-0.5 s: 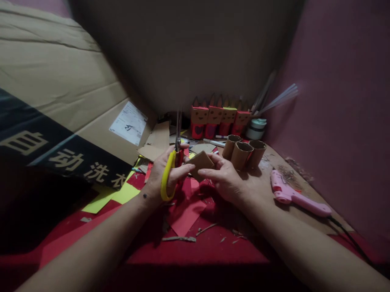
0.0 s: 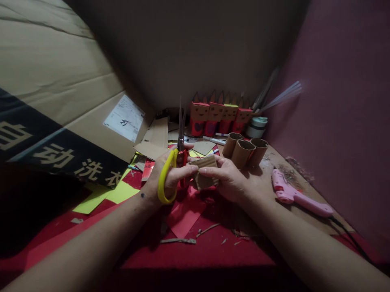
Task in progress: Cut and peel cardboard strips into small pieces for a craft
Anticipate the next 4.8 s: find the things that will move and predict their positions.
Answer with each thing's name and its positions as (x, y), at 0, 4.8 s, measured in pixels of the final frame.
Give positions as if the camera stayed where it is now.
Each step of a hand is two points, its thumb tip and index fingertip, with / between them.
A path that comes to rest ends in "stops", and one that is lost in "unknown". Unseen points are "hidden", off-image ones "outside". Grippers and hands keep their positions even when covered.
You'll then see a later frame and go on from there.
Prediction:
small square cardboard piece: (204, 171) (211, 159)
left hand: (197, 166)/(194, 149) (188, 164)/(188, 158)
right hand: (199, 172)/(195, 160) (207, 158)/(200, 149)

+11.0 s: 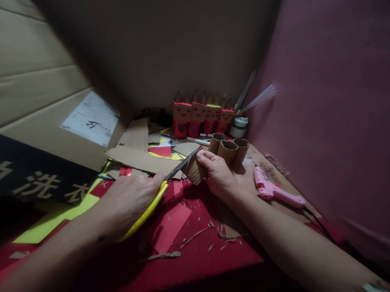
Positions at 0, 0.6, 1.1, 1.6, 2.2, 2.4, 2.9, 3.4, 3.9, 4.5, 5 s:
scissors with yellow and red handles: (166, 180) (157, 155) (155, 155) (154, 156) (153, 158) (155, 157) (152, 157) (153, 156) (160, 159) (150, 153) (159, 159)
small square cardboard piece: (195, 169) (192, 165) (184, 174) (184, 177) (184, 176) (185, 176) (186, 179) (189, 173) (187, 173) (180, 178) (187, 175)
left hand: (158, 191)/(169, 181) (178, 168)/(171, 159) (178, 174)/(170, 155) (179, 173)/(171, 158) (179, 175)/(172, 154) (180, 175)/(171, 153) (179, 176)/(173, 154) (174, 165)/(167, 155) (183, 174)/(173, 157) (174, 163)/(165, 153) (182, 178)/(173, 159)
right hand: (195, 156)/(195, 157) (196, 153)/(194, 156) (182, 171)/(176, 166) (179, 175)/(176, 173) (180, 179)/(179, 175) (180, 178)/(180, 173) (182, 175)/(179, 169) (187, 165)/(187, 163) (190, 164)/(199, 161) (184, 177)/(188, 171) (180, 177)/(176, 173)

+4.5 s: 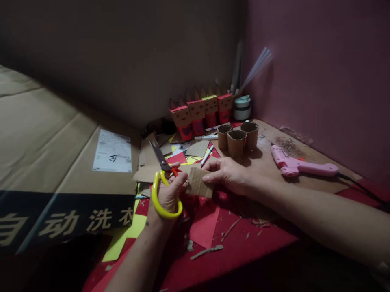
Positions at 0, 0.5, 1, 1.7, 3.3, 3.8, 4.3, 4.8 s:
scissors with yellow and red handles: (166, 170) (176, 173) (169, 176) (167, 173) hidden hidden (184, 185) (185, 185)
small square cardboard piece: (200, 182) (204, 179) (203, 178) (205, 177) (212, 159) (214, 160) (215, 164) (215, 166)
left hand: (189, 173)/(179, 164) (201, 183)/(187, 167) (198, 183)/(181, 164) (198, 184)/(181, 164) unknown
right hand: (203, 181)/(205, 175) (199, 184)/(194, 181) (199, 188)/(196, 182) (199, 181)/(195, 180) (212, 165)/(207, 159) (212, 167)/(208, 160) (210, 166)/(208, 162) (210, 164)/(209, 161)

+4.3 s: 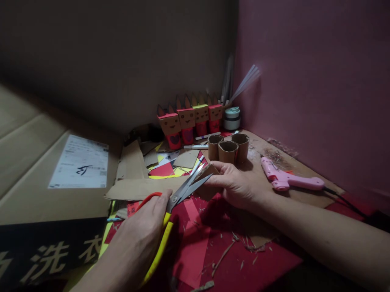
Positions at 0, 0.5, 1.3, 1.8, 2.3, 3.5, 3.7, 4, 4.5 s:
scissors with yellow and red handles: (170, 204) (172, 204) (175, 208) (165, 195) (160, 190) (157, 195) (159, 195) stops
small square cardboard piece: (207, 181) (207, 183) (207, 187) (202, 188) (199, 190) (195, 206) (196, 206) (198, 206) (198, 209)
left hand: (170, 217)/(177, 204) (165, 221)/(173, 214) (159, 224)/(170, 216) (168, 207)/(172, 187) (174, 197)/(173, 188) (186, 205)/(172, 186) (187, 206)/(177, 189) (189, 205)/(176, 184) (186, 206)/(174, 184)
right hand: (201, 183)/(199, 178) (201, 181)/(200, 177) (199, 190)/(195, 180) (199, 188)/(194, 180) (197, 194)/(194, 188) (190, 210)/(181, 202) (190, 207)/(181, 202) (192, 205)/(188, 201) (194, 200)/(187, 202)

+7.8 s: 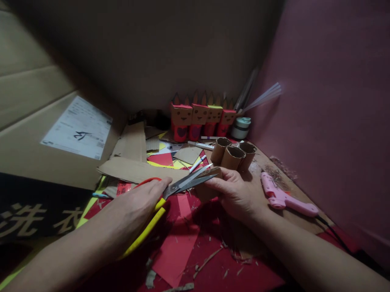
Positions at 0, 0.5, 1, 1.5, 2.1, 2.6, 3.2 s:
scissors with yellow and red handles: hidden hidden hidden (167, 182) (162, 177) (155, 180) (147, 183)
small square cardboard piece: (207, 183) (206, 184) (203, 180) (190, 195) (189, 190) (191, 190) (188, 197)
right hand: (204, 180)/(198, 171) (203, 181)/(198, 174) (199, 186)/(192, 178) (194, 199)/(177, 183) (201, 194)/(199, 158) (200, 195)/(194, 170) (197, 200)/(196, 192)

